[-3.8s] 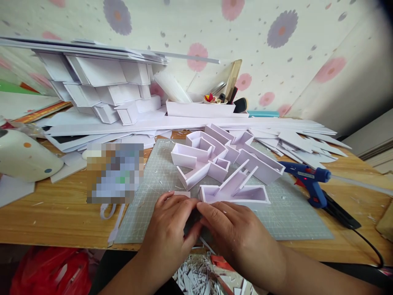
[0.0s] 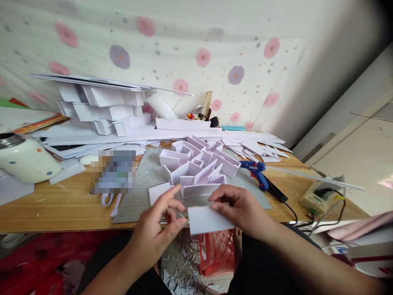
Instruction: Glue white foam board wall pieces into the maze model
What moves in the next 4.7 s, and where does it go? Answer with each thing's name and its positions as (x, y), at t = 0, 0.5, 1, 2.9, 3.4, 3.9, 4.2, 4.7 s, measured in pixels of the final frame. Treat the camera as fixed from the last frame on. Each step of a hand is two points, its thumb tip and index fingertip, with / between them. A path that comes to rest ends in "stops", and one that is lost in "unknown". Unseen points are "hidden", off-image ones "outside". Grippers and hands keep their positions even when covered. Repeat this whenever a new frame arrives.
rectangular white foam board piece: (209, 219) (169, 186) (178, 184) hidden (179, 184) stops
black utility knife: (276, 192) (276, 192) (276, 192) (276, 188) (270, 198) (261, 212) (214, 194) (209, 192)
left hand: (177, 213)/(181, 194) (170, 198)/(163, 209) (181, 194)/(178, 202) unknown
right hand: (211, 205)/(211, 205) (206, 185)/(201, 180) (208, 187)/(198, 187) (282, 186)/(276, 184) unknown

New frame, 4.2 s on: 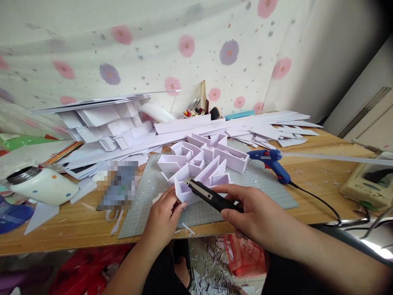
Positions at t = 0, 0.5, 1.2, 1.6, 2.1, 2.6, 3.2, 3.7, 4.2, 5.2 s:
black utility knife: (214, 199) (208, 194) (205, 199) (208, 205) (209, 200) (210, 195) (207, 194) (206, 199) (209, 208) (219, 222)
left hand: (183, 200)/(186, 197) (183, 200)/(186, 191) (183, 201)/(188, 189) (184, 200)/(188, 189) (182, 200)/(186, 188) (183, 199)/(186, 191) (183, 199)/(186, 191) (184, 200)/(187, 189) (185, 199)/(188, 193) (182, 201)/(187, 194)
right hand: (226, 209)/(207, 191) (217, 207)/(202, 197) (215, 213)/(207, 213) (218, 220)/(208, 219) unknown

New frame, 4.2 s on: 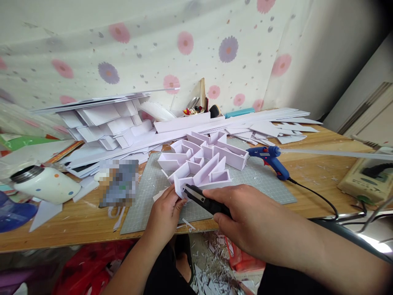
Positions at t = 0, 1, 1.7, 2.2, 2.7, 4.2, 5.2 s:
rectangular white foam board piece: (178, 186) (178, 185) (178, 188) (200, 234) (214, 249) (180, 232) (185, 251)
black utility knife: (208, 202) (215, 214) (227, 204) (224, 185) (222, 191) (232, 209) (223, 248)
left hand: (185, 196)/(188, 190) (182, 198)/(187, 191) (181, 199)/(183, 201) (190, 240)/(182, 252) (207, 244)/(215, 244) (178, 227)/(183, 209) (182, 240)/(187, 232)
right hand: (220, 214)/(210, 216) (229, 230)/(214, 228) (242, 222)/(218, 196) (223, 216)/(227, 204) (215, 220)/(222, 203) (234, 223)/(226, 210) (223, 274)/(226, 247)

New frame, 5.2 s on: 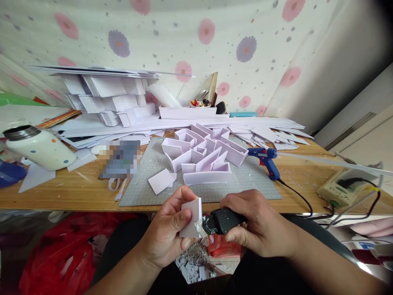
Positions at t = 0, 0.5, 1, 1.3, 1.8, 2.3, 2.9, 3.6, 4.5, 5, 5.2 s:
rectangular white foam board piece: (192, 218) (193, 223) (192, 224) (195, 240) (196, 209) (192, 202) (193, 213) (196, 204) (181, 177) (183, 174) (183, 173)
black utility knife: (223, 220) (224, 215) (222, 216) (226, 199) (223, 193) (228, 201) (223, 204) (219, 200) (231, 188) stops
left hand: (190, 209)/(193, 204) (191, 212)/(193, 208) (190, 213)/(192, 210) (193, 221)/(195, 217) (193, 204)/(193, 204) (188, 213)/(187, 194) (193, 229)/(186, 209) (194, 214)/(195, 209) (183, 183)/(176, 188) (183, 184)/(183, 176) (183, 182)/(185, 176)
right hand: (226, 236)/(223, 222) (223, 232)/(224, 219) (223, 237)/(224, 222) (223, 212)/(227, 208) (206, 214)/(212, 208) (216, 212)/(229, 211) (216, 213)/(225, 211) (202, 215)/(201, 214) (215, 196)/(212, 194) stops

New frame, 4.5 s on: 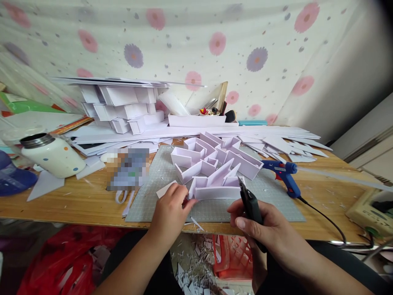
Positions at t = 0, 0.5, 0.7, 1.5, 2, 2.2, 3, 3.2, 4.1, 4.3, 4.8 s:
rectangular white foam board piece: (192, 190) (194, 187) (194, 187) (195, 188) (196, 190) (196, 190) (195, 187) (195, 187) (198, 210) (208, 213) (207, 211)
black utility knife: (252, 210) (253, 210) (252, 209) (242, 205) (223, 202) (221, 201) (214, 182) (214, 182) (218, 226) (223, 230) (219, 227)
left hand: (194, 197)/(186, 203) (195, 198)/(194, 190) (195, 197)/(197, 191) (194, 195)/(195, 192) (196, 195)/(194, 197) (196, 195)/(195, 197) (195, 195)/(194, 200) (195, 196)/(194, 200) (190, 217)/(192, 226) (199, 217)/(200, 226) (197, 211)/(198, 220)
right hand: (234, 219)/(229, 214) (236, 220)/(230, 215) (236, 221)/(230, 216) (241, 214)/(239, 207) (228, 212)/(220, 212) (225, 209)/(218, 208) (224, 182)/(220, 183) (224, 182)/(220, 183) (226, 242)/(219, 216) (230, 249)/(223, 214) (227, 244)/(221, 214)

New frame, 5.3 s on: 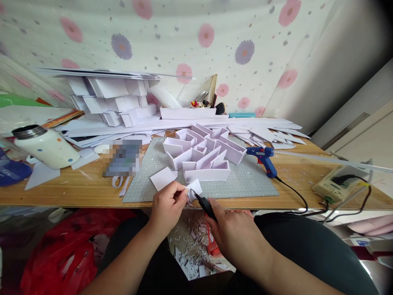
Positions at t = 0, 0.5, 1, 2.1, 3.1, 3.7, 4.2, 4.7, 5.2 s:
rectangular white foam board piece: (194, 189) (194, 189) (194, 188) (198, 194) (208, 207) (194, 188) stops
black utility knife: (207, 207) (209, 211) (209, 211) (234, 192) (228, 205) (209, 199) (205, 200) stops
left hand: (186, 189)/(186, 196) (185, 189)/(185, 195) (186, 188)/(184, 195) (187, 186)/(184, 195) (203, 195)/(204, 205) (187, 186)/(190, 189) (189, 187)/(188, 195) stops
right hand: (210, 217)/(208, 199) (215, 222)/(211, 208) (216, 222)/(213, 211) (214, 209)/(217, 201) (208, 204)/(208, 211) (209, 206)/(206, 211) (205, 206)/(212, 223) (204, 205)/(209, 219) (204, 205)/(209, 217)

